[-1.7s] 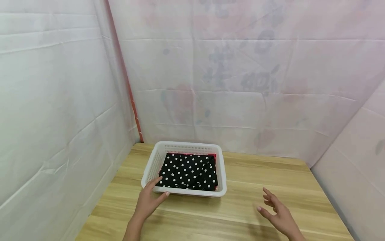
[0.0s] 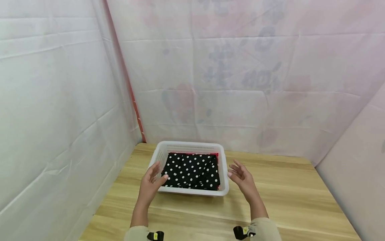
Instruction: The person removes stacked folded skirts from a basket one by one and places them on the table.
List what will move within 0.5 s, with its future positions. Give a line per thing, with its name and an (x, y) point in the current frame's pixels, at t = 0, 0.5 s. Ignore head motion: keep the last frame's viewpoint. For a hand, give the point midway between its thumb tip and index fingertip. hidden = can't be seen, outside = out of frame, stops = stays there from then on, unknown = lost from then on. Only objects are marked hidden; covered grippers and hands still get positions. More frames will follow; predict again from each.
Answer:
right hand: (235, 169) (221, 161)

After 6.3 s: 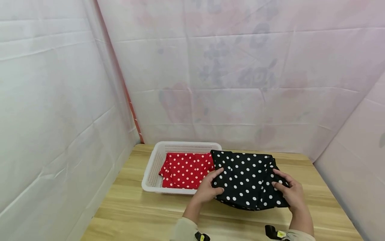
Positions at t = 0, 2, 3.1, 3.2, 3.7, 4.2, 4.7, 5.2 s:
black polka-dot skirt: (248, 180) (263, 187) stops
left hand: (228, 180) (248, 191) (255, 186) (254, 185) (243, 180) (228, 177) (209, 177) (194, 172)

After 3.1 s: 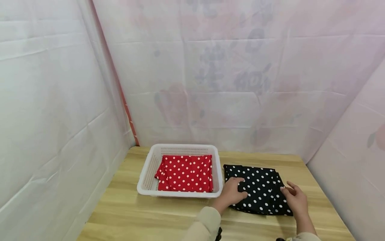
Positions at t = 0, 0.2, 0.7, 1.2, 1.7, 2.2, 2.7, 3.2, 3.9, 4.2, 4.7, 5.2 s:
left hand: (251, 188) (250, 187) (239, 182) (224, 179) (206, 179) (190, 174) (176, 173) (168, 170) (174, 177) (178, 178) (174, 171) (175, 177)
right hand: (292, 186) (288, 186) (273, 182) (255, 182) (238, 180) (226, 176) (214, 174) (205, 175) (206, 176) (205, 175) stops

